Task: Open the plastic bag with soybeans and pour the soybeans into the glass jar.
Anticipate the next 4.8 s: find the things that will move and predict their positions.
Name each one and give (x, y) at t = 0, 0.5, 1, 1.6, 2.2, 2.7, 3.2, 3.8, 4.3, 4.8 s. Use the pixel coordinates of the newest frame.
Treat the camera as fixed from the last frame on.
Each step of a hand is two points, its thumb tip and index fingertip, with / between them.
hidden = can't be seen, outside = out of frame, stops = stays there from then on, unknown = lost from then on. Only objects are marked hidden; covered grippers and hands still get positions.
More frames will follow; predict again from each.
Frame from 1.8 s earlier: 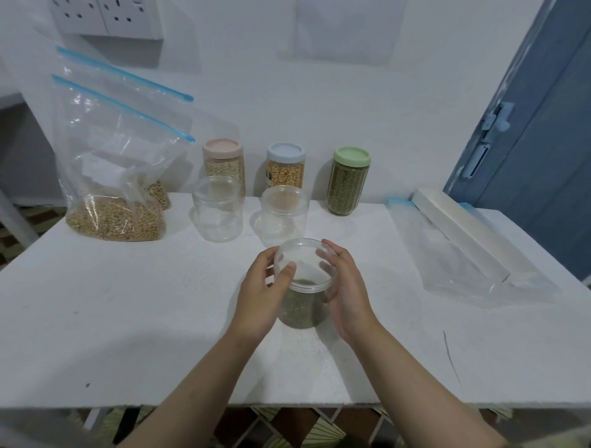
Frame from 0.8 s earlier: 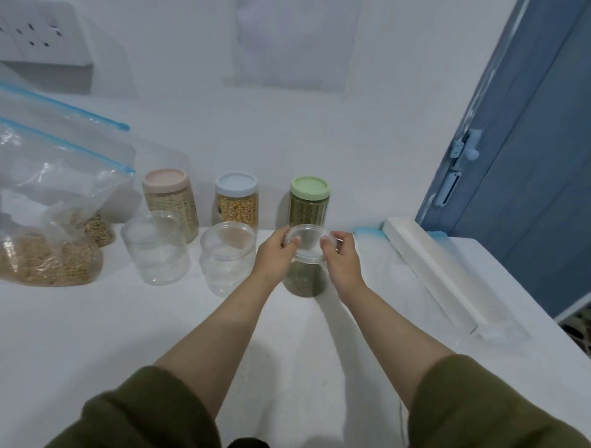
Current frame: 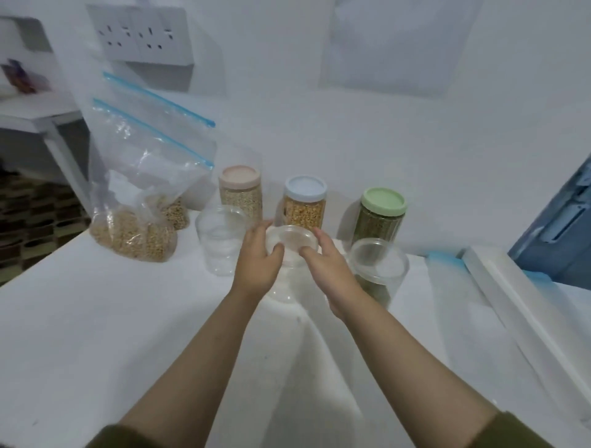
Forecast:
clear jar for soybeans: (290, 263) (263, 312) (236, 365) (240, 360) (234, 365) (234, 366) (233, 367) (233, 366) (235, 365) (237, 362)
clear round jar lid: (292, 243) (264, 292) (235, 342) (239, 337) (232, 341) stops
left hand: (278, 243)/(273, 219) (247, 293)/(242, 269) (212, 339)/(217, 307) (209, 345)/(227, 299) (195, 374)/(216, 318) (193, 385)/(212, 315) (194, 386)/(212, 317) (187, 389)/(212, 316) (192, 384)/(214, 319) (201, 379)/(208, 318)
right hand: (302, 245)/(313, 221) (280, 302)/(291, 281) (246, 352)/(265, 340) (265, 335)/(261, 312) (246, 363)/(266, 338) (240, 371)/(268, 347) (214, 378)/(263, 345) (228, 375)/(261, 338) (215, 391)/(260, 330) (201, 387)/(260, 320)

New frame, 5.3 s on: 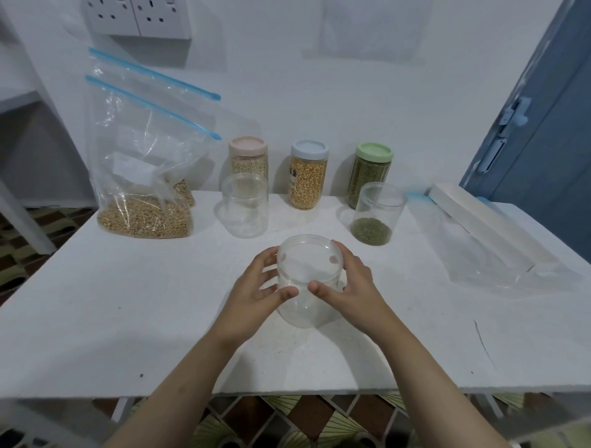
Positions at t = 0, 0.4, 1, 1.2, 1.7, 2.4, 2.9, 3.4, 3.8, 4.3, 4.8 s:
clear jar for soybeans: (307, 283) (308, 280) (319, 266) (321, 263) (324, 257) stops
clear round jar lid: (310, 259) (311, 256) (386, 250) (379, 279) (380, 277) stops
blue-zip plastic bag of soybeans: (146, 164) (146, 164) (146, 164) (146, 164) (146, 164) (147, 163) (149, 176) (164, 236) (167, 265) (152, 267) (109, 273)
left hand: (299, 286)/(284, 249) (301, 283)/(283, 247) (320, 271)/(297, 238) (329, 266)/(298, 236) (285, 226)/(266, 207) (124, 173)/(97, 154) (112, 187)/(93, 157) (118, 243)/(97, 223) (106, 279)/(83, 247) (86, 266)/(52, 227) (121, 197)/(145, 166)
right hand: (306, 282)/(323, 240) (312, 284)/(330, 240) (380, 257)/(404, 241) (375, 290)/(402, 271) (358, 223)/(368, 208) (139, 179)/(166, 158) (150, 190)/(178, 156) (188, 248)/(216, 201) (219, 269)/(240, 227) (202, 208)/(207, 166) (158, 201)/(147, 173)

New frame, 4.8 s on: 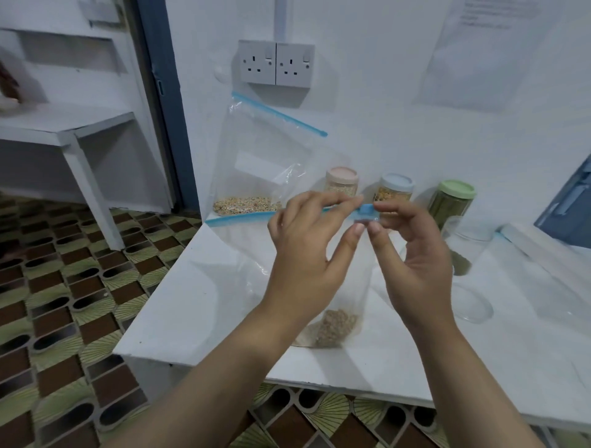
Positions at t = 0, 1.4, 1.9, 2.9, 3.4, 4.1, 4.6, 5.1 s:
blue-zip plastic bag of soybeans: (309, 272) (316, 271) (320, 261) (315, 215) (314, 232) (321, 233) (324, 237) (332, 236)
left hand: (357, 219)/(360, 198) (273, 192)/(276, 185) (281, 198)/(281, 176) (300, 174)/(294, 145) (300, 202)/(292, 172) (281, 219)/(257, 188) (274, 229)/(242, 207) (287, 207)/(253, 183)
right hand: (371, 224)/(380, 205) (383, 222)/(379, 207) (342, 205)/(332, 190) (386, 181)/(386, 154) (360, 198)/(365, 175) (363, 196)/(373, 165) (377, 210)/(392, 172) (393, 212)/(414, 176)

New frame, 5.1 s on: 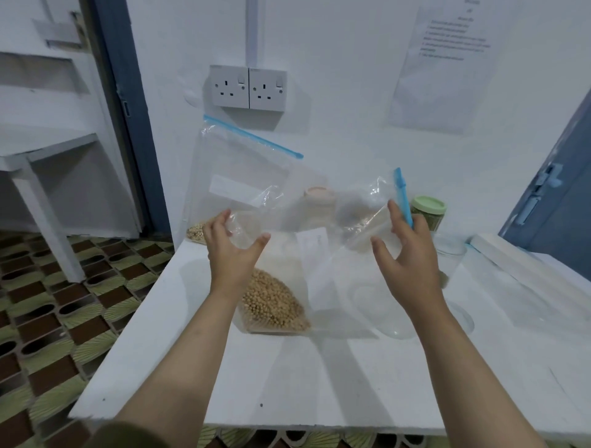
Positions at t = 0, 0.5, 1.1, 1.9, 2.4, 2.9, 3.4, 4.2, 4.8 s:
blue-zip plastic bag of soybeans: (316, 260) (322, 214) (347, 201) (366, 193) (367, 195) (372, 197) (374, 201) stops
left hand: (268, 233)/(231, 209) (278, 170)/(238, 145) (308, 148)/(274, 113) (344, 123)/(309, 83) (350, 122)/(318, 81) (360, 122)/(331, 79) (367, 124)/(339, 80) (366, 126)/(338, 83) (363, 127)/(335, 85)
right hand: (376, 235)/(393, 198) (396, 199)/(407, 167) (418, 207)/(435, 171) (424, 211)/(460, 173) (423, 216)/(458, 179) (430, 223)/(465, 185) (432, 228)/(464, 192) stops

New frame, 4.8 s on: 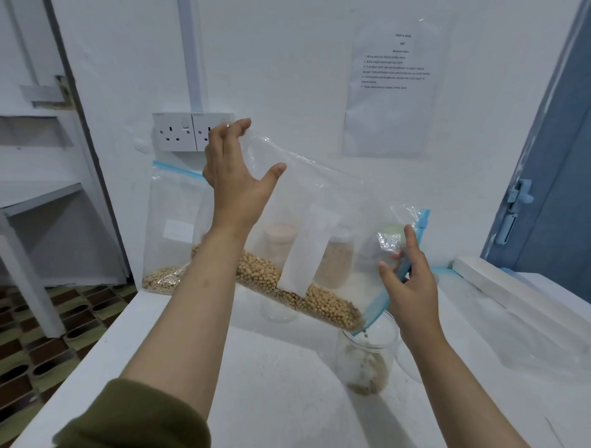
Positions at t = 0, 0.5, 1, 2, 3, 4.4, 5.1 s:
left hand: (286, 164)/(250, 124) (289, 162)/(255, 124) (291, 162)/(258, 122) (292, 162)/(262, 120) (293, 158)/(266, 115) (295, 159)/(268, 115) (297, 159)/(271, 116)
right hand: (380, 262)/(407, 224) (382, 263)/(407, 225) (383, 262)/(408, 226) (386, 263)/(412, 229) (389, 263)/(414, 229) stops

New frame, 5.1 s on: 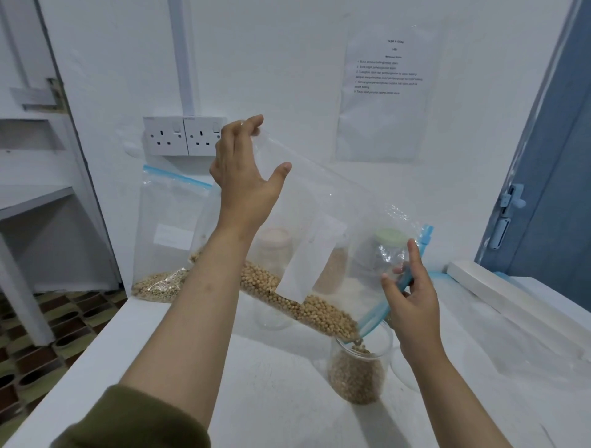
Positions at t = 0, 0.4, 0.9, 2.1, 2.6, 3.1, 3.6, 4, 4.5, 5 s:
left hand: (288, 164)/(261, 121) (290, 164)/(262, 121) (292, 164)/(265, 120) (298, 163)/(271, 117) (299, 163)/(272, 116) (299, 161)/(273, 114) (296, 162)/(270, 115) (297, 160)/(270, 111) (298, 162)/(273, 114) (306, 163)/(280, 116)
right hand: (384, 274)/(409, 238) (385, 273)/(411, 239) (386, 274)/(411, 239) (389, 278)/(415, 244) (389, 278)/(415, 243) (390, 280)/(416, 244) (389, 280)/(415, 245) (392, 277)/(419, 243) (391, 277)/(414, 249) (381, 273)/(382, 250)

